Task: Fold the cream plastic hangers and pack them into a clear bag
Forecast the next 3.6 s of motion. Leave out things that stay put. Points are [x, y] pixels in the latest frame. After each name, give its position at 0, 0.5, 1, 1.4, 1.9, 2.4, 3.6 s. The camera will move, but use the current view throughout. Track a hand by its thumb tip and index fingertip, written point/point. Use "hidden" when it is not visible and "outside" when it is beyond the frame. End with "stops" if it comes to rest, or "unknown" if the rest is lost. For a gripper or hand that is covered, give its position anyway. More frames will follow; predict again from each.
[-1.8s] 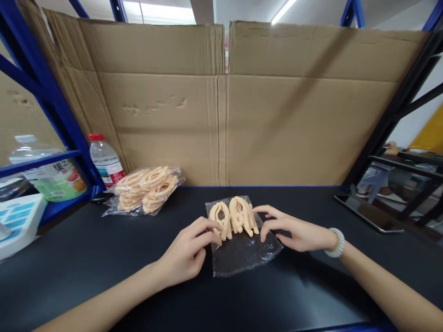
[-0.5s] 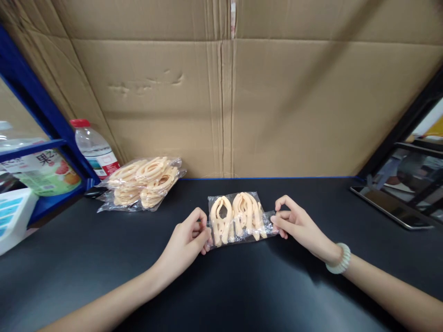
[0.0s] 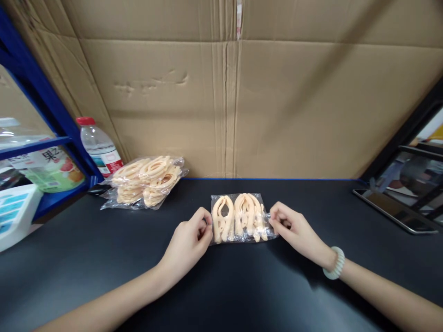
clear bag of folded cream hangers: [239, 219] [240, 218] [241, 218] [242, 218] [244, 220] [244, 219] [202, 211]
left hand: [211, 228]/[210, 228] [208, 228]/[214, 229] [211, 234]/[213, 235] [210, 236]/[223, 240] [223, 257]/[224, 248] [223, 244]/[225, 247] [153, 193]/[163, 203]
right hand: [270, 219]/[276, 222] [271, 223]/[264, 223] [272, 223]/[265, 225] [273, 224]/[267, 226] [286, 240]/[277, 240] [279, 233]/[276, 236] [235, 179]/[232, 189]

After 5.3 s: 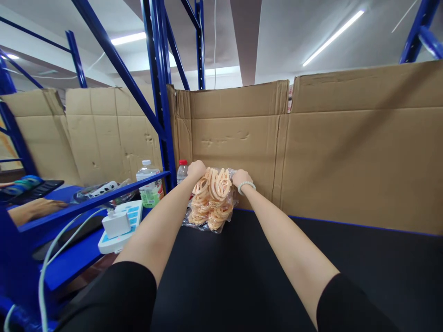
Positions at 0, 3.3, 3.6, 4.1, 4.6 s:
left hand: [207, 168]/[202, 165] [260, 244]/[263, 245] [266, 258]/[273, 253] [274, 261]/[280, 254] [275, 264]/[280, 253]
right hand: [231, 176]/[235, 175] [341, 297]/[323, 290] [320, 257]/[311, 246] [323, 258]/[312, 238] [322, 260]/[311, 243]

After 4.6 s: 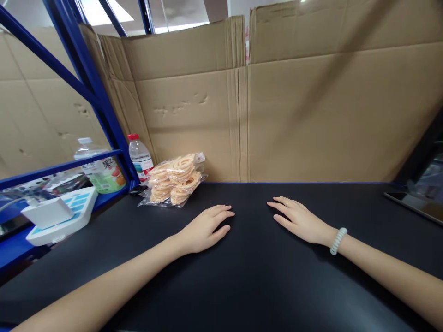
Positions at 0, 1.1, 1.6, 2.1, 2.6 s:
clear bag of folded cream hangers: [177, 166] [175, 168] [173, 173] [173, 158] [248, 197]
left hand: [229, 228]/[236, 217] [150, 173]/[149, 176] unknown
right hand: [275, 216]/[269, 204] [193, 165]/[195, 168] [178, 159]/[182, 161] [179, 151]/[182, 153] [261, 210]/[264, 203]

